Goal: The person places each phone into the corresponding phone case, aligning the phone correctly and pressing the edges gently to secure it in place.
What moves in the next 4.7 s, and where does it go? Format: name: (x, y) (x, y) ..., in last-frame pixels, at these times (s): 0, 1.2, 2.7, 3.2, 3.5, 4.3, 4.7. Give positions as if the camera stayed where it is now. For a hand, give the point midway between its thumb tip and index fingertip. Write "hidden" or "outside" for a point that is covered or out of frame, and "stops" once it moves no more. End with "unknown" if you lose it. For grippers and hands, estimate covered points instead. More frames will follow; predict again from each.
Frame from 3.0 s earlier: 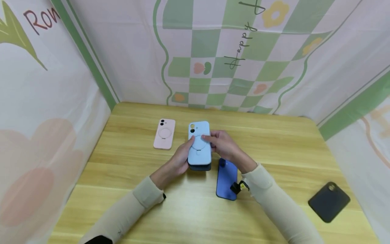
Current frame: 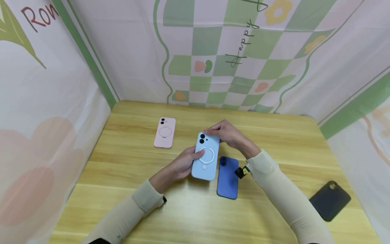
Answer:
light blue phone case with ring: (205, 157) (203, 155) (203, 155) (202, 156) (205, 157) (199, 149) (201, 149)
left hand: (215, 148) (212, 147) (212, 148) (212, 148) (211, 150) (205, 146) (206, 146)
right hand: (212, 134) (216, 136) (217, 137) (216, 137) (217, 138) (214, 142) (216, 143)

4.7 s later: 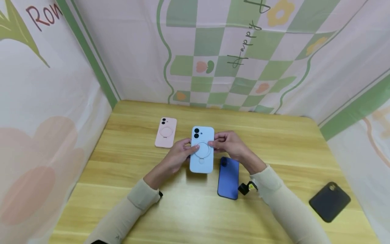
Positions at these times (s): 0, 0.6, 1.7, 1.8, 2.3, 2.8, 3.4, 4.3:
light blue phone case with ring: (202, 149) (203, 152) (200, 149) (200, 149) (201, 159) (198, 148) (198, 147) (202, 147)
left hand: (207, 146) (206, 144) (202, 142) (203, 142) (205, 148) (200, 139) stops
right hand: (217, 143) (217, 145) (217, 156) (217, 157) (219, 163) (221, 150) (222, 148) (227, 148)

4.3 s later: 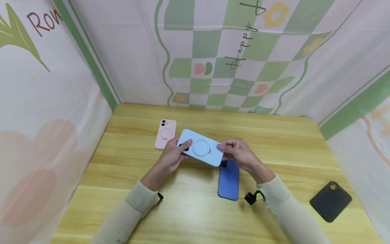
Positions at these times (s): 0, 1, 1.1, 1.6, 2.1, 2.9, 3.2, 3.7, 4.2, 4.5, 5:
light blue phone case with ring: (201, 148) (202, 154) (201, 153) (198, 148) (198, 148) (198, 151) (199, 155) (199, 158) (198, 153) (198, 144) (197, 141)
left hand: (200, 139) (204, 145) (203, 144) (198, 140) (198, 140) (199, 142) (201, 145) (201, 148) (200, 142) (199, 136) (202, 141)
right hand: (226, 149) (226, 150) (225, 149) (222, 155) (220, 157) (222, 155) (222, 152) (224, 158) (222, 154) (221, 150) (218, 150)

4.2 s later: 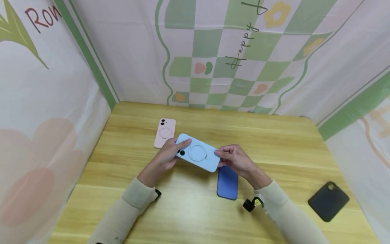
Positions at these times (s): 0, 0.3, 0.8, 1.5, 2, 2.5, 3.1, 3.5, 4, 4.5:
light blue phone case with ring: (198, 152) (197, 143) (197, 141) (198, 149) (194, 147) (192, 149) stops
right hand: (222, 154) (221, 150) (218, 149) (212, 145) (209, 145) (206, 148) (206, 150) (207, 149) (211, 149) (236, 141)

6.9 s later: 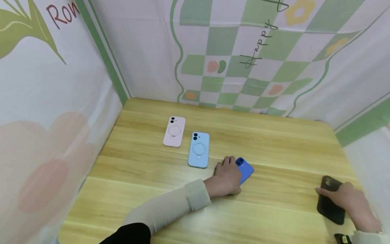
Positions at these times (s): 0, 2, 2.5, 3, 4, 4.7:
blue smartphone: (239, 174) (231, 156) stops
black phone case: (332, 200) hidden (303, 160) (272, 153) (236, 149) (231, 151)
left hand: (243, 181) (238, 152) (235, 148) (234, 146) (234, 140) (234, 142)

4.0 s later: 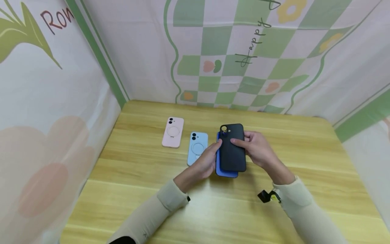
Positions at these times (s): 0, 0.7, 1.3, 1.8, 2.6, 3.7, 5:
black phone case: (232, 148) (227, 150) (227, 153) (228, 155) (229, 159) (228, 156) (226, 153)
left hand: (232, 139) (232, 140) (232, 141) (234, 144) (236, 148) (235, 146) (230, 147)
right hand: (239, 138) (237, 138) (238, 127) (235, 134) (236, 135) (240, 137) (240, 139)

